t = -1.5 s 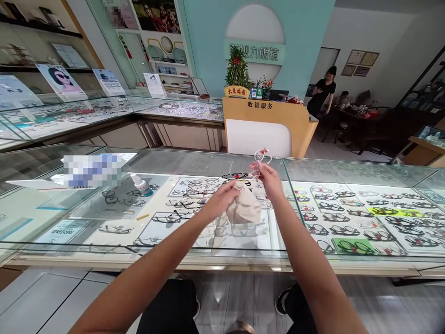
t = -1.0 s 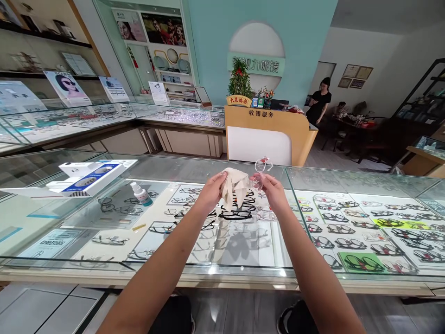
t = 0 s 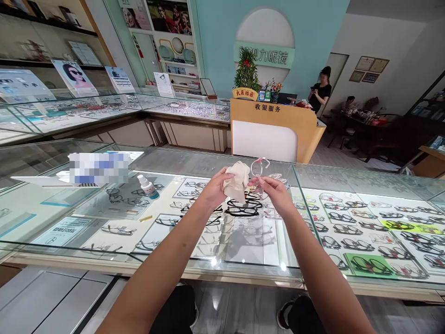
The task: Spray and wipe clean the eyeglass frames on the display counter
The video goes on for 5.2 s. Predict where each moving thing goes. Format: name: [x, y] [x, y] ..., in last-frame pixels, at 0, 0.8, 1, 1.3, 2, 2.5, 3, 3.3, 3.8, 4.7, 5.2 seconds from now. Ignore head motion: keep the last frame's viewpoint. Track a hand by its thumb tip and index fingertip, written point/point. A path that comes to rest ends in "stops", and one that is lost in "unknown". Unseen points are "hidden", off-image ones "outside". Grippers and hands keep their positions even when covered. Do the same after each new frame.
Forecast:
beige cleaning cloth: [237, 181] [238, 185] [237, 184] [235, 184] [237, 181] [242, 180] [242, 183] [240, 181] [242, 182] [245, 177] [244, 181]
clear pink eyeglasses: [257, 174] [254, 175] [253, 176] [250, 178] [248, 178] [247, 177] [248, 177] [247, 178] [247, 178] [247, 180] [246, 184]
left hand: [237, 175]/[232, 172] [243, 176]/[239, 170] [240, 174]/[238, 172] [241, 175]/[236, 174] [240, 177]/[223, 189] [243, 176]/[238, 173] [243, 176]/[245, 184] [244, 178]/[235, 172] [247, 182]/[237, 185] [246, 180]/[244, 182] [242, 175]/[244, 182]
right hand: [259, 180]/[251, 182] [255, 183]/[247, 185] [255, 183]/[247, 187] [252, 185]/[245, 190] [248, 188]/[240, 194] [248, 189]/[241, 193] [248, 189]/[245, 196] [248, 189]/[242, 196] [248, 188]/[244, 195] [247, 189]/[241, 195] [245, 191]/[238, 198]

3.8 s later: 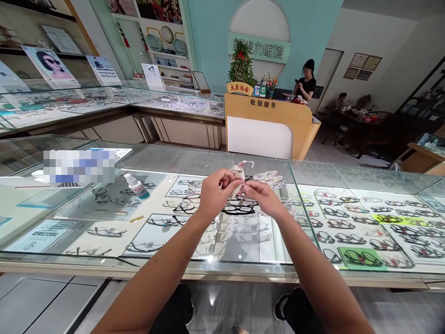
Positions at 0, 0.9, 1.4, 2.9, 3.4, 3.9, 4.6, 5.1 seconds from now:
beige cleaning cloth: [237, 180] [241, 175] [239, 179] [238, 180] [241, 189] [244, 187] [244, 190] [244, 190]
clear pink eyeglasses: [242, 176] [242, 178] [241, 183] [252, 172] [247, 172] [251, 174] stops
left hand: [242, 180]/[232, 183] [241, 178]/[239, 180] [237, 173]/[239, 180] [235, 170]/[240, 177] [246, 180]/[245, 189] [252, 188]/[250, 185] [245, 178]/[245, 189] [249, 183]/[249, 183]
right hand: [244, 187]/[240, 194] [242, 188]/[236, 193] [241, 189]/[233, 197] [257, 176]/[247, 177] [248, 181]/[240, 178] [251, 180]/[244, 181] [250, 178]/[242, 181] [250, 179]/[240, 177]

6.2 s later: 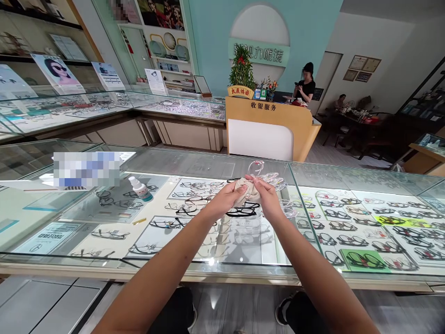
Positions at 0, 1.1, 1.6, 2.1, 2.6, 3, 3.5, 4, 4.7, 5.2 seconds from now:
beige cleaning cloth: [247, 190] [249, 209] [269, 250] [262, 246] stops
clear pink eyeglasses: [254, 174] [276, 168] [269, 169] [255, 178] [252, 184] [244, 172] [245, 172] [244, 173] [246, 177] [246, 181]
left hand: [248, 185]/[248, 191] [253, 195]/[253, 197] [275, 259]/[275, 245] [251, 189]/[240, 167] [254, 191]/[245, 176] [239, 178]/[225, 167] [240, 179]/[226, 168] [240, 179]/[227, 167] [243, 182]/[231, 167] [248, 189]/[244, 170]
right hand: [254, 179]/[245, 180] [279, 169]/[269, 169] [273, 171]/[264, 176] [262, 182]/[260, 192] [260, 187]/[258, 197] [269, 173]/[267, 170] [269, 171]/[263, 169] [269, 172]/[258, 171] [266, 176]/[259, 175] [254, 185]/[255, 188]

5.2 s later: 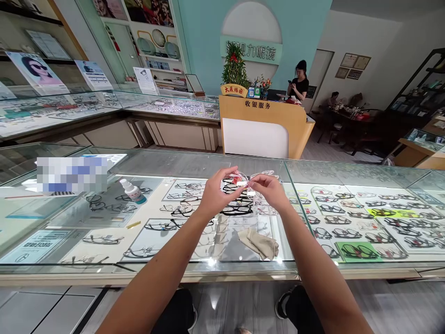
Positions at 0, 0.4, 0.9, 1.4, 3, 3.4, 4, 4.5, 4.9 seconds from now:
clear pink eyeglasses: [241, 180] [243, 175] [244, 173] [279, 181] [281, 189] [281, 189] hidden hidden hidden
clear gray eyeglasses: hidden hidden hidden hidden [277, 177] [270, 175] [253, 169] [243, 176] [243, 176]
left hand: [243, 187]/[238, 169] [244, 183]/[246, 183] [243, 178]/[241, 179] [281, 187]/[275, 188] [274, 186]/[272, 185] unknown
right hand: [249, 183]/[250, 186] [249, 180]/[248, 181] [252, 180]/[251, 188] [238, 190]/[245, 204] [237, 187]/[245, 201] [237, 188]/[246, 201] [261, 173]/[262, 182] [245, 183]/[246, 187] [245, 182]/[247, 187]

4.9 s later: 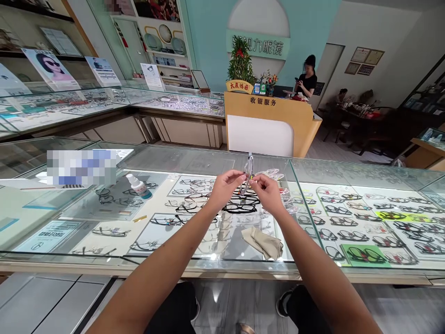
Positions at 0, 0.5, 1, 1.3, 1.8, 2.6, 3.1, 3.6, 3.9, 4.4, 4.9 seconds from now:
clear gray eyeglasses: [248, 173] [249, 172] [253, 179] [253, 175] [230, 163] [253, 177] [265, 171] [268, 171] [273, 167] [273, 163] [256, 166]
small spray bottle: [139, 187] [139, 187] [139, 187] [139, 187] [139, 187] [139, 187] [139, 187] [134, 193] [140, 181] [231, 167] [235, 173]
left hand: [247, 176]/[244, 177] [244, 176]/[244, 177] [251, 182]/[248, 182] [249, 178]/[246, 179] [229, 164]/[228, 167] [248, 181]/[248, 179] [174, 174]/[179, 172] [147, 190]/[137, 186] [153, 181]/[149, 176] [218, 142]/[234, 173] [236, 160]/[241, 180]
right hand: [250, 181]/[252, 185] [277, 167]/[277, 164] [254, 177]/[254, 180] [255, 176]/[258, 181] [257, 176]/[260, 182] [245, 188]/[244, 175] [251, 184]/[249, 182] [258, 180]/[252, 180] [264, 177]/[258, 172] [267, 172]/[259, 170] [257, 176]/[247, 180]

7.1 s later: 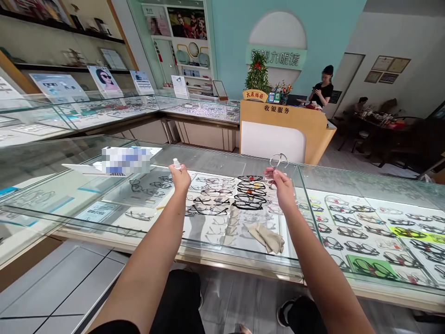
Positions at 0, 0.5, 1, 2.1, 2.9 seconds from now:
beige cleaning cloth: [266, 238] [266, 238] [266, 238] hidden [261, 167]
clear gray eyeglasses: [273, 170] [273, 171] [278, 168] [283, 167] [267, 168]
left hand: [182, 167]/[179, 166] [182, 168]/[175, 168] [259, 207]/[264, 210] unknown
right hand: [275, 171]/[266, 170] [275, 171]/[267, 170] [279, 169]/[270, 169] [282, 167]/[273, 167] [265, 173]/[256, 177]

